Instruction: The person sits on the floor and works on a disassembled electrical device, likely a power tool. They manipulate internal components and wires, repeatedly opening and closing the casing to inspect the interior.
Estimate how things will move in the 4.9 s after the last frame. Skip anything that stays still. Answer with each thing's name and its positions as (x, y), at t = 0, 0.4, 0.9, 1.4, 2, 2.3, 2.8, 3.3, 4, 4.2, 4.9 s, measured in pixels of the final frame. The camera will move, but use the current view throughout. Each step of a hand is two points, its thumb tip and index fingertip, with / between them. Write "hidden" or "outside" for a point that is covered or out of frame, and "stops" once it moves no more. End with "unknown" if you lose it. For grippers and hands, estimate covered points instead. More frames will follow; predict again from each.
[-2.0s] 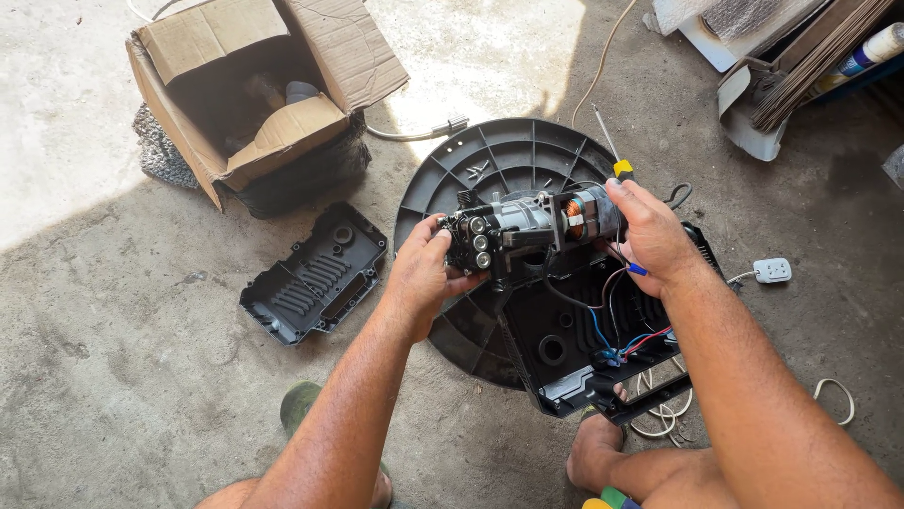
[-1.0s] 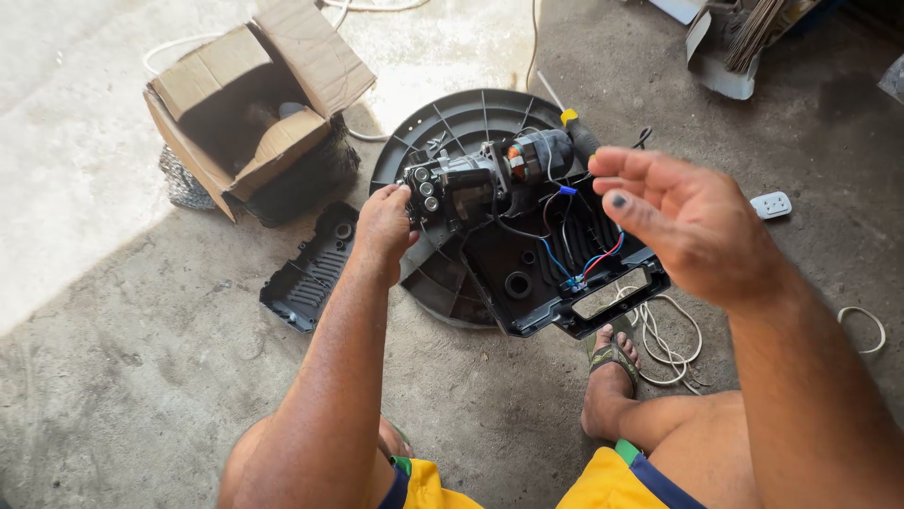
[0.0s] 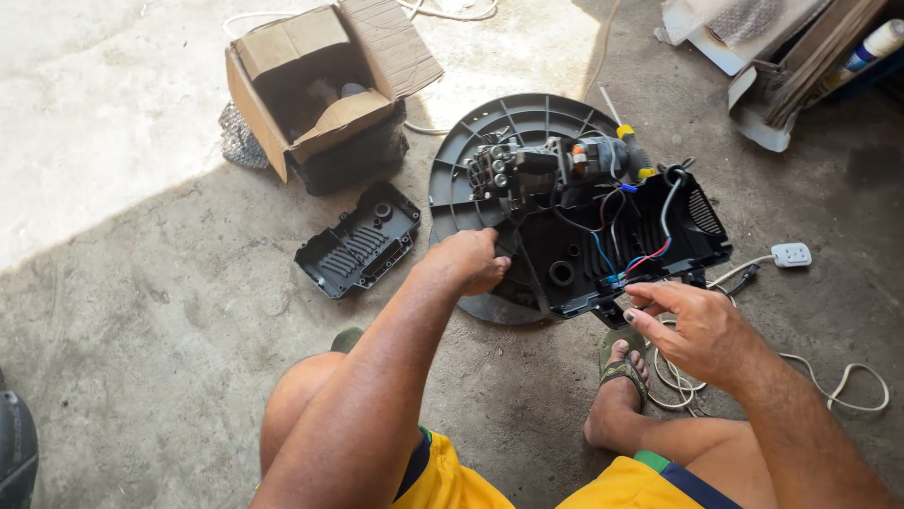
metal motor and pump assembly: (548, 167) (548, 167) (548, 167) (558, 157) (545, 159) (548, 149) (551, 137) (523, 161) (540, 166) (542, 157) (555, 161)
left hand: (506, 261)/(488, 240) (514, 263)/(496, 239) (507, 245)/(469, 190) (463, 176)/(453, 181) (460, 154)/(490, 176) (467, 140)/(496, 152) (467, 133)/(486, 140) (489, 149)/(473, 143) (488, 138)/(487, 144) (487, 137)/(489, 145) (494, 137)/(492, 143)
right hand: (628, 315)/(632, 289) (606, 301)/(609, 275) (601, 303)/(601, 281) (624, 234)/(617, 211) (551, 156)/(547, 136) (565, 132)/(560, 116) (570, 107)/(575, 82) (543, 143)/(541, 100) (573, 169)/(564, 140) (563, 185)/(552, 154) (504, 265)/(513, 259)

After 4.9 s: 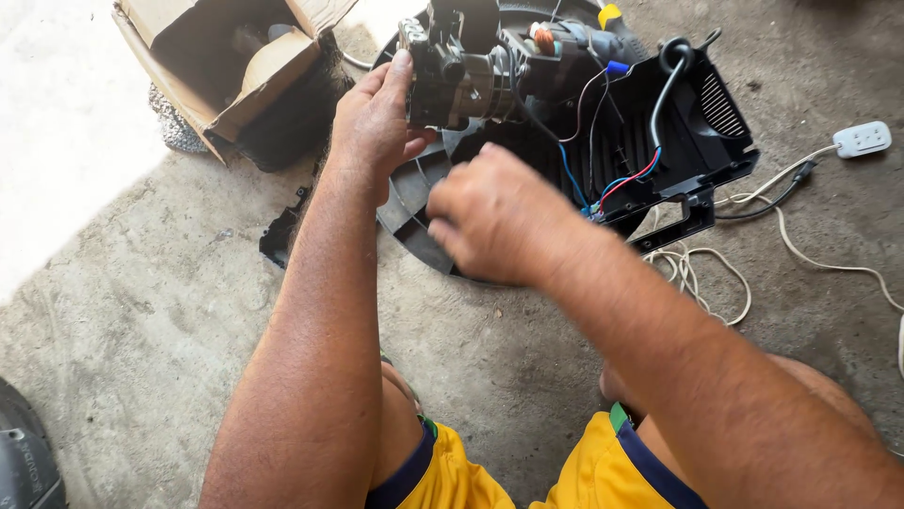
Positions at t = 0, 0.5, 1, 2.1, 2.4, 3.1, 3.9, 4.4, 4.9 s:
metal motor and pump assembly: (506, 73) (503, 67) (503, 65) (475, 73) (481, 72) (470, 74) (487, 78) (498, 49) (503, 51)
left hand: (403, 59)/(414, 66) (399, 57)/(406, 64) (408, 42)/(385, 72) (365, 72)/(383, 96) (378, 85)/(382, 97) (392, 98)/(385, 101) (454, 91)/(380, 83) (495, 122)/(374, 23) (499, 128)/(380, 22)
right hand: (434, 232)/(448, 221) (484, 277)/(481, 253) (618, 209)/(624, 178) (677, 146)/(684, 115) (641, 77)/(642, 28) (533, 67)/(514, 43) (582, 5)/(581, 27) (550, 50)/outside (574, 51)/outside

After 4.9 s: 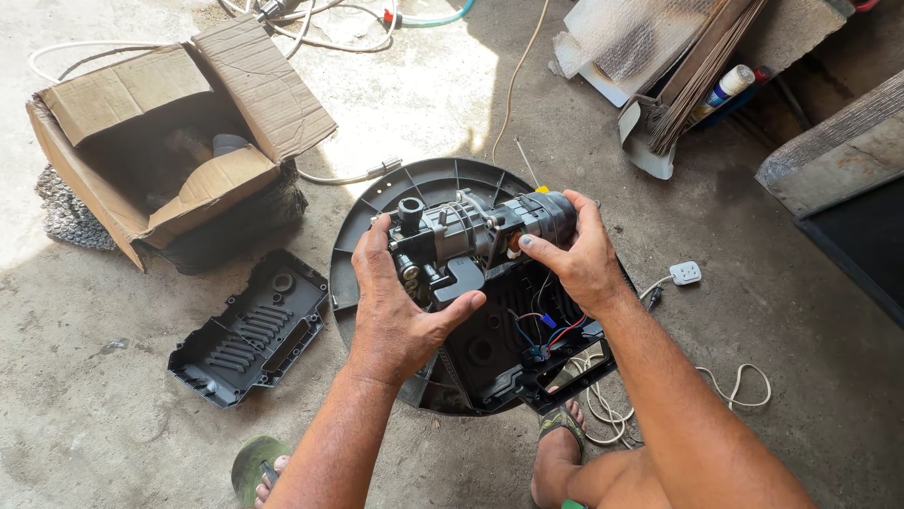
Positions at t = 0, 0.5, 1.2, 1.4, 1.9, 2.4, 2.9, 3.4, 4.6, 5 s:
metal motor and pump assembly: (477, 238) (478, 238) (469, 239) (463, 239) (448, 242) (438, 244) (450, 237) (481, 243) stops
left hand: (483, 304)/(383, 214) (480, 301)/(379, 214) (443, 273)/(360, 220) (422, 255)/(357, 229) (384, 225)/(369, 254) (363, 227)/(365, 257) (350, 230)/(366, 243) (360, 228)/(392, 230) (352, 231)/(381, 236) (358, 231)/(386, 235)
right hand: (528, 240)/(561, 196) (517, 241)/(565, 196) (558, 204)/(565, 191) (551, 195)/(551, 187) (539, 190)/(515, 201) (553, 187)/(522, 204) (535, 231)/(506, 212) (522, 293)/(570, 208) (516, 290)/(543, 239) (522, 284)/(537, 222)

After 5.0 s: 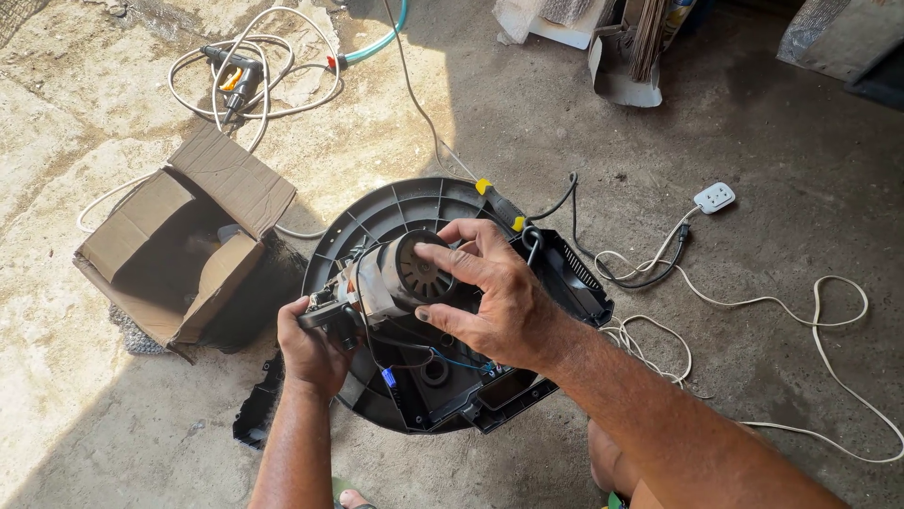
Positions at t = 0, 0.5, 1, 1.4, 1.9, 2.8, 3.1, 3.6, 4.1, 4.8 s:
metal motor and pump assembly: (374, 286) (375, 283) (382, 272) (379, 274) (382, 271) (359, 291) (351, 298) stops
black casing half with handle and wires: (480, 365) (480, 365) (480, 365) (480, 365) (480, 365) (480, 365) (480, 365) (475, 338) stops
left hand: (302, 297)/(341, 287) (301, 294)/(344, 291) (297, 275)/(337, 289) (296, 281)/(331, 295) (299, 283)/(324, 295) (326, 330)/(282, 319) (395, 381)/(370, 370) (451, 447)/(436, 432) (458, 447)/(436, 436) (460, 448)/(436, 433)
right hand: (421, 318)/(418, 252) (440, 278)/(451, 230) (464, 230)/(460, 216) (454, 224)/(448, 215) (459, 227)/(455, 220) (474, 351)/(481, 341) (478, 344)/(491, 341) (501, 368)/(500, 355) stops

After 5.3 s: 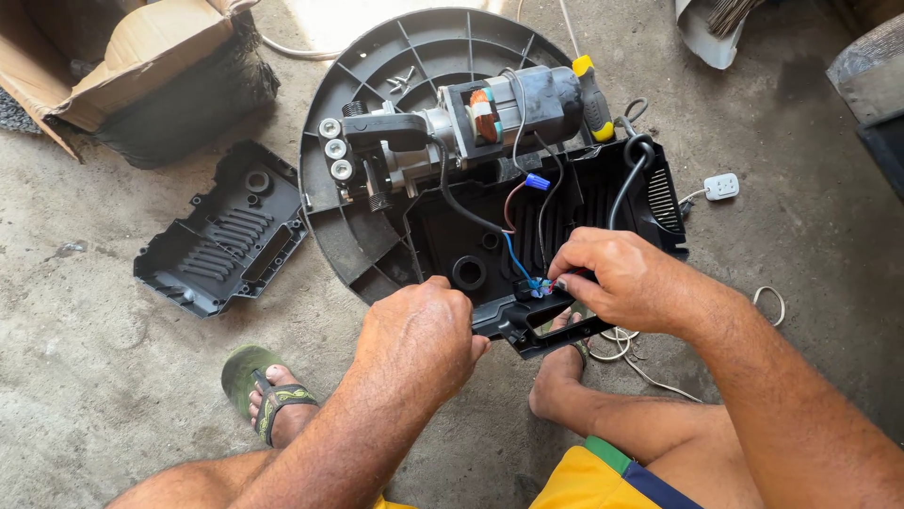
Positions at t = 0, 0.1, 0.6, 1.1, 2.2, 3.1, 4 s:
black casing half with handle and wires: (545, 246) (548, 247) (544, 251) (533, 241) (534, 258) (528, 252) (521, 250)
left hand: (485, 357)/(446, 337) (483, 358)/(444, 339) (476, 361)/(436, 346) (491, 329)/(486, 317) (485, 331)/(481, 319) (482, 387)/(465, 357) (493, 318)/(491, 345)
right hand: (563, 287)/(554, 276) (567, 291)/(556, 280) (563, 290)/(545, 279) (595, 311)/(588, 292) (590, 366)/(570, 336) (566, 325)/(555, 306) (550, 320)/(540, 308)

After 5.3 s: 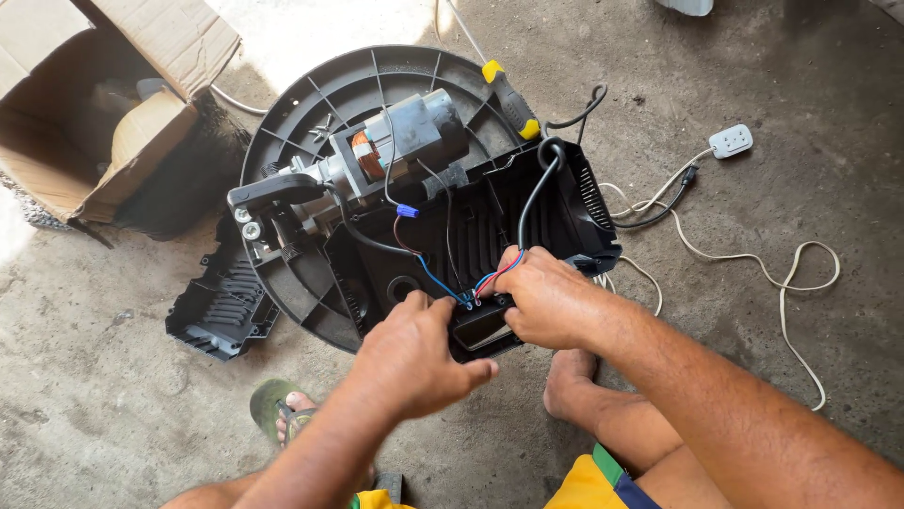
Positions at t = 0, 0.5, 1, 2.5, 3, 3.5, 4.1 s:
left hand: (488, 364)/(445, 313) (486, 370)/(447, 321) (481, 356)/(442, 307) (498, 362)/(450, 310) (471, 358)/(443, 312) (472, 346)/(445, 311) (465, 225)/(438, 241)
right hand: (516, 314)/(487, 297) (508, 326)/(487, 301) (507, 311)/(492, 278) (496, 287)/(500, 277) (496, 293)/(494, 278) (491, 281)/(491, 271) (579, 240)/(589, 227)

